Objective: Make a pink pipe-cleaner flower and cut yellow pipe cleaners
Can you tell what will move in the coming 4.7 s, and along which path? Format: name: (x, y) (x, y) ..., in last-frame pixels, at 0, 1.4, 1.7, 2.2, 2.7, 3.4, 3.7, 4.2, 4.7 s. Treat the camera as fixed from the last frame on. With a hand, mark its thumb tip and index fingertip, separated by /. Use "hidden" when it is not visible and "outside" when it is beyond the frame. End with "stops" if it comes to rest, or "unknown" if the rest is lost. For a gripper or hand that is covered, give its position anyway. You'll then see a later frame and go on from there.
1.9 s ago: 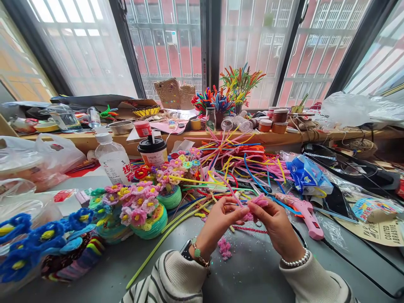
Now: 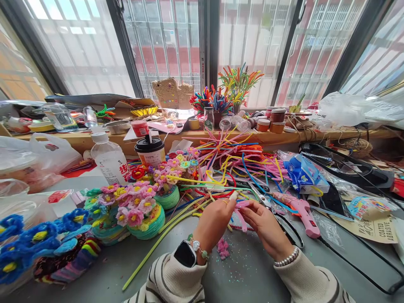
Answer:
pink pipe-cleaner flower with long stem: (239, 214) (232, 200) (231, 199) (236, 200) (237, 208) (238, 204) stops
left hand: (228, 210)/(234, 208) (224, 206)/(228, 209) (231, 207)/(229, 208) (240, 204)/(235, 205) (243, 205)/(243, 207) (238, 204)/(239, 203) stops
right hand: (241, 207)/(241, 205) outside/(197, 248) (194, 291)/(193, 246) (248, 201)/(245, 195) (245, 203)/(245, 207) (248, 202)/(248, 199) (250, 204)/(250, 194) (249, 207)/(240, 202) (245, 210)/(235, 205)

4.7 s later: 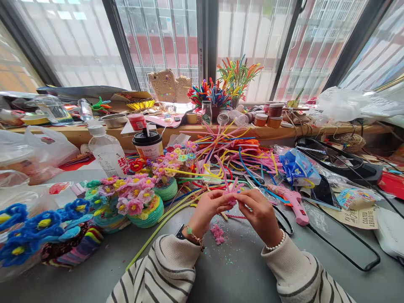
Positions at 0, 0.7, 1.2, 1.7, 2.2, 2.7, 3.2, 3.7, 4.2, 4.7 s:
pink pipe-cleaner flower with long stem: (232, 195) (232, 195) (237, 191) (244, 197) (234, 195) (242, 194) (235, 196) (236, 196) (235, 195) (239, 210)
left hand: (234, 195)/(234, 197) (232, 195)/(232, 197) (234, 197)/(236, 199) (234, 201)/(240, 201) (235, 196)/(234, 194) (237, 200)/(239, 200) (236, 195)/(235, 195) (235, 196)/(229, 192) (240, 201)/(236, 203) (246, 221)/(236, 221)
right hand: (240, 201)/(230, 196) (241, 201)/(233, 195) (237, 199)/(235, 202) (239, 199)/(243, 207) (241, 200)/(237, 197) (239, 199)/(242, 205) (241, 194)/(237, 200) (240, 195)/(237, 201) (240, 194)/(240, 200) (237, 202)/(239, 211)

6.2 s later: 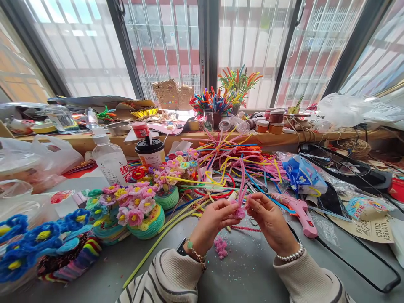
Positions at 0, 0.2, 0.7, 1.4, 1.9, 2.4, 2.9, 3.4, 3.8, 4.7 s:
pink pipe-cleaner flower with long stem: (239, 209) (238, 209) (237, 206) (235, 205) (238, 207) (237, 205) (236, 206) (246, 206) (235, 200) (245, 204)
left hand: (238, 205)/(237, 209) (237, 204)/(237, 210) (233, 201)/(234, 208) (233, 201)/(234, 205) (236, 204)/(236, 205) (238, 207)/(237, 207) (239, 207)/(235, 208) (236, 213)/(247, 213) (236, 204)/(233, 201) (238, 209)/(237, 204)
right hand: (249, 200)/(249, 199) (245, 207)/(242, 205) (247, 210)/(239, 205) (243, 216)/(233, 210) (243, 206)/(242, 208) (248, 209)/(240, 202) (245, 209)/(241, 209) (240, 208)/(241, 215) (247, 203)/(241, 201) (242, 205)/(242, 213)

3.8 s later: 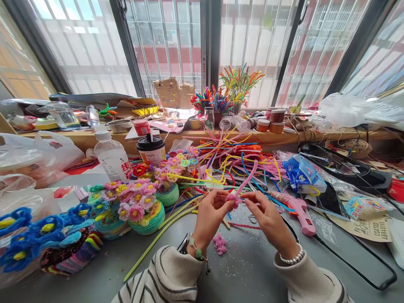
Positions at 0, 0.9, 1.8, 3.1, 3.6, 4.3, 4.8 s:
pink pipe-cleaner flower with long stem: (235, 198) (244, 202) (238, 206) (245, 214) (243, 210) (237, 202) (239, 203)
left hand: (235, 201)/(232, 198) (238, 206)/(236, 201) (239, 206)/(227, 199) (245, 219)/(233, 206) (244, 213)/(232, 205) (237, 203)/(227, 198) (237, 204)/(228, 197)
right hand: (246, 201)/(240, 199) (241, 203)/(241, 210) (242, 205)/(240, 210) (249, 196)/(249, 202) (256, 193)/(256, 192) (249, 200)/(247, 195) (249, 200)/(251, 200)

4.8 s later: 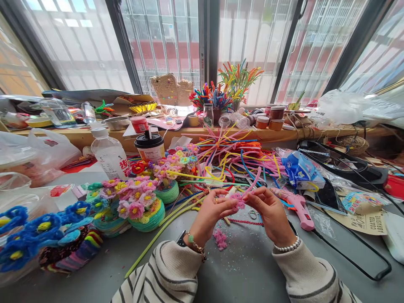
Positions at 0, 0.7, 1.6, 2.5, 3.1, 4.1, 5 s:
pink pipe-cleaner flower with long stem: (239, 199) (239, 198) (236, 199) (236, 199) (235, 202) (231, 197) (236, 197)
left hand: (237, 200)/(228, 193) (237, 198)/(228, 191) (236, 198)/(226, 194) (235, 198)/(225, 194) (236, 200)/(223, 195) (232, 196)/(220, 191) (232, 201)/(226, 197)
right hand: (248, 196)/(251, 196) (248, 198)/(248, 193) (246, 207)/(236, 201) (246, 199)/(244, 201) (244, 205)/(239, 203) (243, 201)/(240, 200) (240, 201)/(237, 208)

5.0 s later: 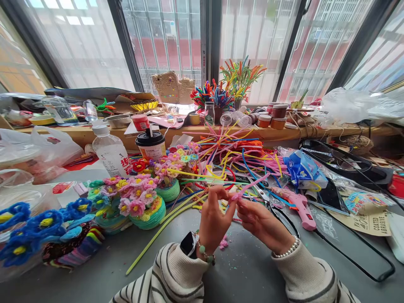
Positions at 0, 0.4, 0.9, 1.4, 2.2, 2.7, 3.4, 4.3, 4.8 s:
pink pipe-cleaner flower with long stem: (237, 196) (234, 195) (235, 196) (240, 198) (237, 200) (236, 199) (236, 194) (225, 189) (221, 184)
black-handled scissors: (270, 206) (270, 206) (270, 206) (270, 206) (270, 206) (270, 206) (270, 206) (270, 206) (263, 197)
left hand: (233, 200)/(227, 195) (235, 196)/(222, 190) (235, 196)/(223, 191) (239, 199)/(226, 195) (239, 197)/(229, 192) (239, 198)/(235, 195) (234, 195)/(233, 196) (226, 188)/(227, 184) (222, 184)/(220, 181)
right hand: (241, 200)/(238, 207) (242, 204)/(237, 199) (243, 204)/(237, 201) (242, 199)/(246, 208) (243, 197)/(242, 202) (248, 197)/(244, 196) (248, 196)/(243, 197) (255, 196)/(257, 201) (257, 209)/(258, 209)

